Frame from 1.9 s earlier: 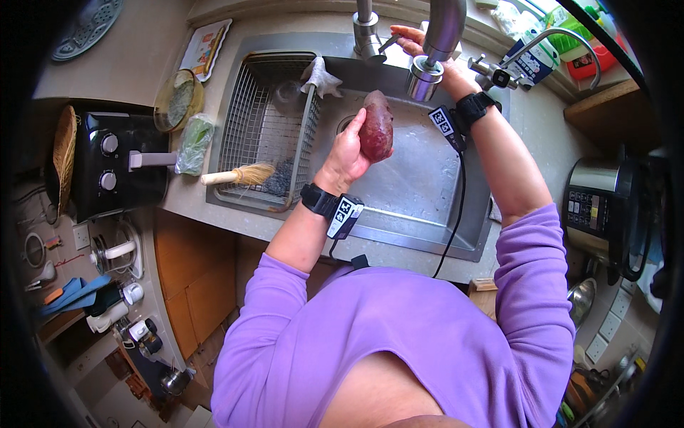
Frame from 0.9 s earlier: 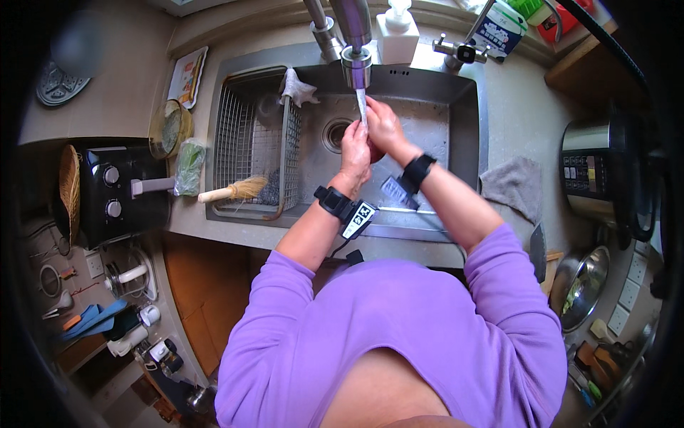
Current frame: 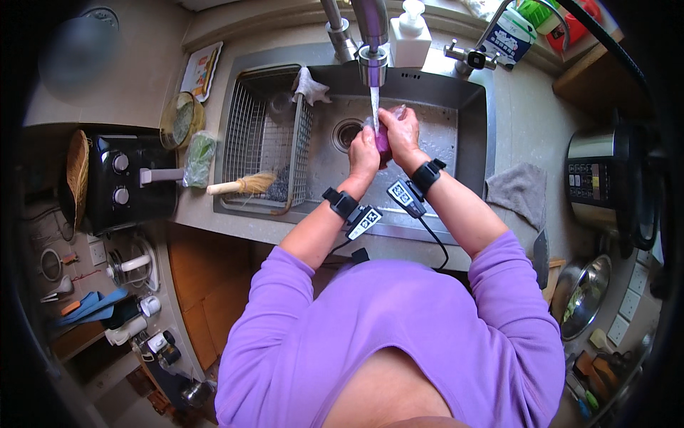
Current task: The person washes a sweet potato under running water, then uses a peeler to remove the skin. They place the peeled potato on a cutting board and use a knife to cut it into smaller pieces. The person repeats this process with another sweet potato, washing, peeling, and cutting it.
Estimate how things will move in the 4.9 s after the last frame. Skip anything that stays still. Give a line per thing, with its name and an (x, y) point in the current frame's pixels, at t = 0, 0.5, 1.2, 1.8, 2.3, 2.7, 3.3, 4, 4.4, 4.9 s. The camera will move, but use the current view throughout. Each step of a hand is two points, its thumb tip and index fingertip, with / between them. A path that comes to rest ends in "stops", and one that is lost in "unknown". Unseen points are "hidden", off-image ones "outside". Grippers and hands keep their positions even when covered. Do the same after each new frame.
large purple sweet potato: (382, 139) (383, 146) (386, 146) (369, 148) (370, 157) (387, 169) (414, 188) (392, 171) (363, 132) (410, 133)
left hand: (370, 124)/(376, 130) (373, 129)/(389, 141) (381, 128)/(392, 143) (350, 132)/(379, 145) (354, 138)/(377, 145) (375, 147)/(396, 156) (378, 164)/(386, 166) (399, 181)/(397, 155) (377, 142)/(355, 114) (422, 142)/(411, 117)
right hand: (379, 112)/(390, 113) (385, 115)/(385, 121) (388, 110)/(386, 122) (367, 50)/(364, 48) (397, 85)/(395, 84) (388, 197)/(400, 154) (429, 213)/(429, 183) (410, 220)/(428, 195) (432, 234)/(447, 222) (523, 298)/(537, 295)

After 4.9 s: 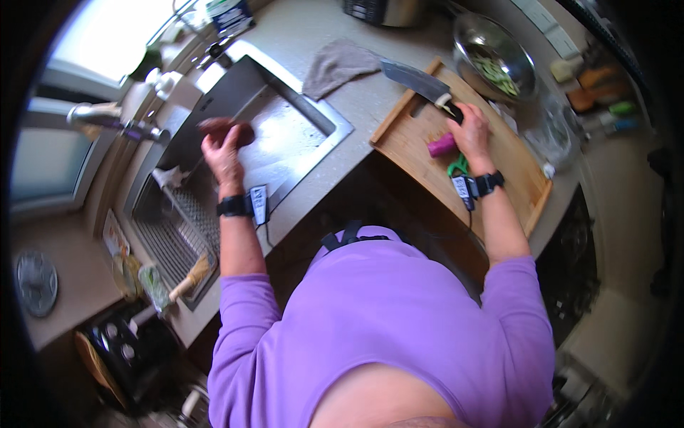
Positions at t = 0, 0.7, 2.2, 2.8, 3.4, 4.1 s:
large purple sweet potato: (227, 133) (320, 114) (347, 118) (332, 117) (321, 118) (319, 117)
black-handled kitchen knife: (425, 88) (465, 109) (521, 158) (393, 112) (382, 107) (368, 114)
left hand: (236, 128)/(219, 124) (301, 111)/(324, 94) (334, 114)/(351, 104) (318, 111)/(335, 102) (299, 114)/(332, 109) (308, 120)/(326, 109)
right hand: (450, 120)/(456, 104) (482, 145)/(491, 134) (508, 181)/(518, 177) (405, 148)/(404, 135) (391, 141)/(394, 127) (381, 148)/(386, 122)

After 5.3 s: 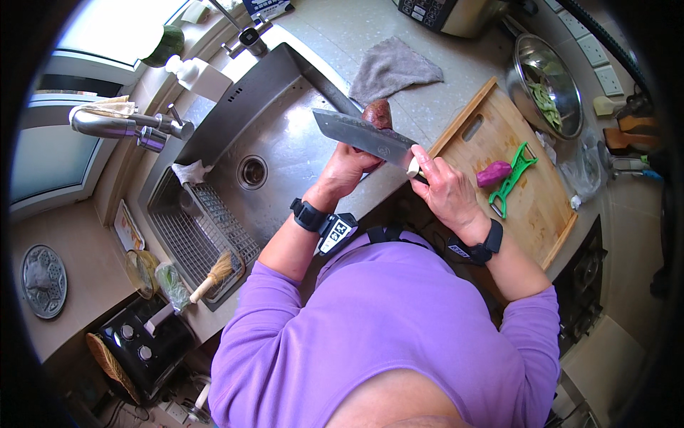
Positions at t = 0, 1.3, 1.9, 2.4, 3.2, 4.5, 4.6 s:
large purple sweet potato: (375, 122) (377, 125) (363, 135) (367, 145) stops
black-handled kitchen knife: (376, 142) (372, 138) (418, 113) (415, 124) (410, 130) (400, 122) (399, 124)
left hand: (384, 155)/(383, 134) (384, 156)/(384, 137) (363, 143)/(360, 120) (361, 149)/(374, 132) (362, 159)/(375, 135) (361, 153)/(370, 128) (362, 154)/(372, 129)
right hand: (418, 183)/(416, 146) (417, 174)/(413, 140) (440, 161)/(445, 149) (437, 155)/(435, 163) (430, 162)/(427, 169) (420, 150)/(422, 161) (419, 151)/(421, 162)

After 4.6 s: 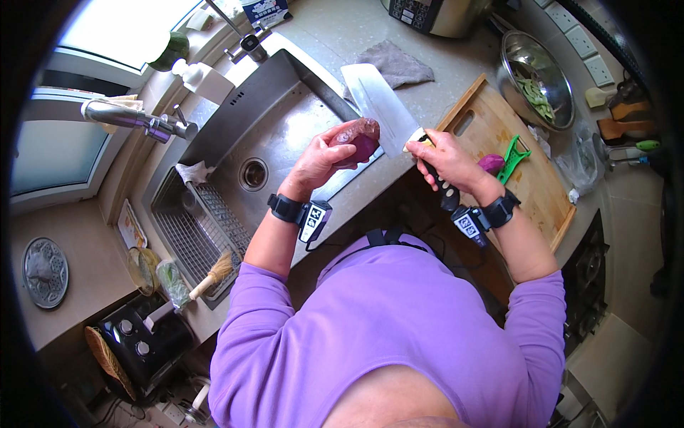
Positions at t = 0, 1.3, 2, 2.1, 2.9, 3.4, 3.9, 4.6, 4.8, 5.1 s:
large purple sweet potato: (356, 142) (365, 126) (370, 123) (374, 124) (366, 129) (444, 155) (512, 215) (517, 220) (514, 216) (513, 209)
black-handled kitchen knife: (389, 119) (417, 106) (460, 125) (469, 131) (448, 125) (536, 195) (550, 233) (546, 224) (524, 222) (505, 220)
round sweet potato skin slice: hidden (404, 105) (446, 122) (456, 127) (435, 123) (527, 186) (539, 234) stops
left hand: (355, 147)/(365, 125) (352, 137)/(365, 114) (361, 136)/(367, 113) (364, 134)/(370, 113) (354, 133)/(362, 116) (428, 156)/(437, 141) (506, 219)/(508, 199) (513, 222)/(515, 207) (507, 219)/(511, 212) (499, 219)/(501, 217)
right hand: (409, 143)/(412, 154) (441, 130)/(426, 145) (478, 150)/(464, 161) (485, 156)/(470, 166) (465, 149)/(452, 160) (536, 221)/(522, 223) (541, 258)/(547, 261) (540, 259)/(549, 254) (516, 267)/(537, 249) (503, 266)/(525, 244)

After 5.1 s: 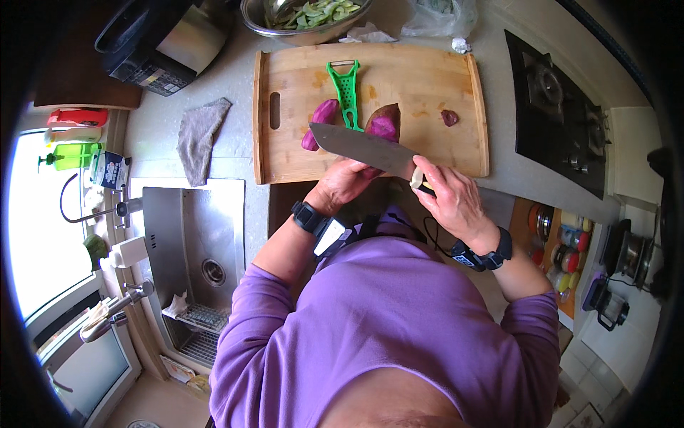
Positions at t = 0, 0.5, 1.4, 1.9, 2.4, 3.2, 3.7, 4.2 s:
large purple sweet potato: (381, 133) (397, 131) (399, 134) (415, 133) (424, 126) (416, 137) stops
black-handled kitchen knife: (376, 153) (398, 142) (396, 131) (449, 110) (433, 139) (435, 147) (421, 146) (430, 140)
left hand: (373, 157)/(377, 150) (408, 148)/(404, 140) (410, 143)/(404, 136) (420, 152)/(418, 129) (431, 153)/(428, 135) (425, 157)/(423, 150) (428, 159)/(427, 153) (425, 152)/(421, 148)
right hand: (422, 192)/(418, 155) (442, 177)/(435, 154) (435, 163)/(428, 143) (457, 154)/(459, 156) (469, 177)/(470, 151) (475, 176)/(468, 161) (460, 179)/(455, 161) (457, 178)/(458, 161)

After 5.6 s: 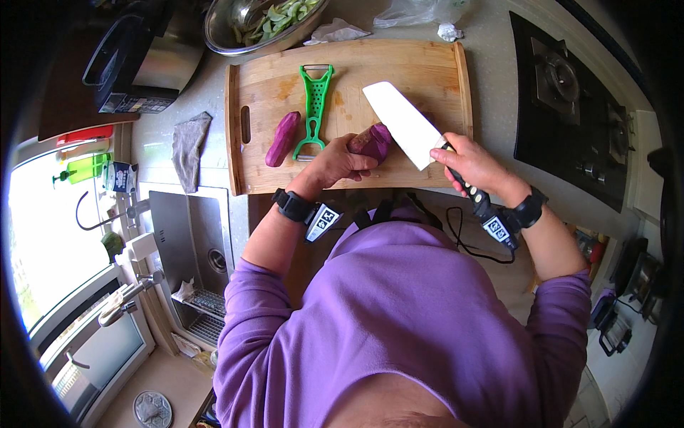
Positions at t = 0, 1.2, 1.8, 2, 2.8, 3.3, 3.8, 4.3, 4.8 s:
large purple sweet potato: (371, 143) (375, 145) (388, 140) (391, 142) (391, 129) (397, 138) (389, 145) (388, 143) (383, 143)
black-handled kitchen knife: (410, 131) (404, 137) (451, 119) (450, 92) (438, 97) (441, 91) (448, 75) (410, 91) (436, 83)
small purple sweet potato chunk: hidden hidden hidden (414, 146) (403, 121) (412, 133) (436, 120) (433, 123) (429, 125)
left hand: (377, 164)/(372, 152) (380, 171)/(371, 146) (391, 166)/(385, 142) (395, 170)/(387, 142) (397, 154)/(374, 123) (390, 162)/(380, 129) (382, 182)/(385, 138) (382, 184)/(394, 137) (354, 161)/(392, 140)
right hand: (434, 152)/(438, 159) (423, 155)/(430, 164) (461, 142)/(457, 150) (440, 147)/(449, 135) (407, 130)/(419, 121) (419, 130)/(428, 121) (442, 118)/(448, 105) (416, 145)/(417, 134) (432, 124)/(437, 117)

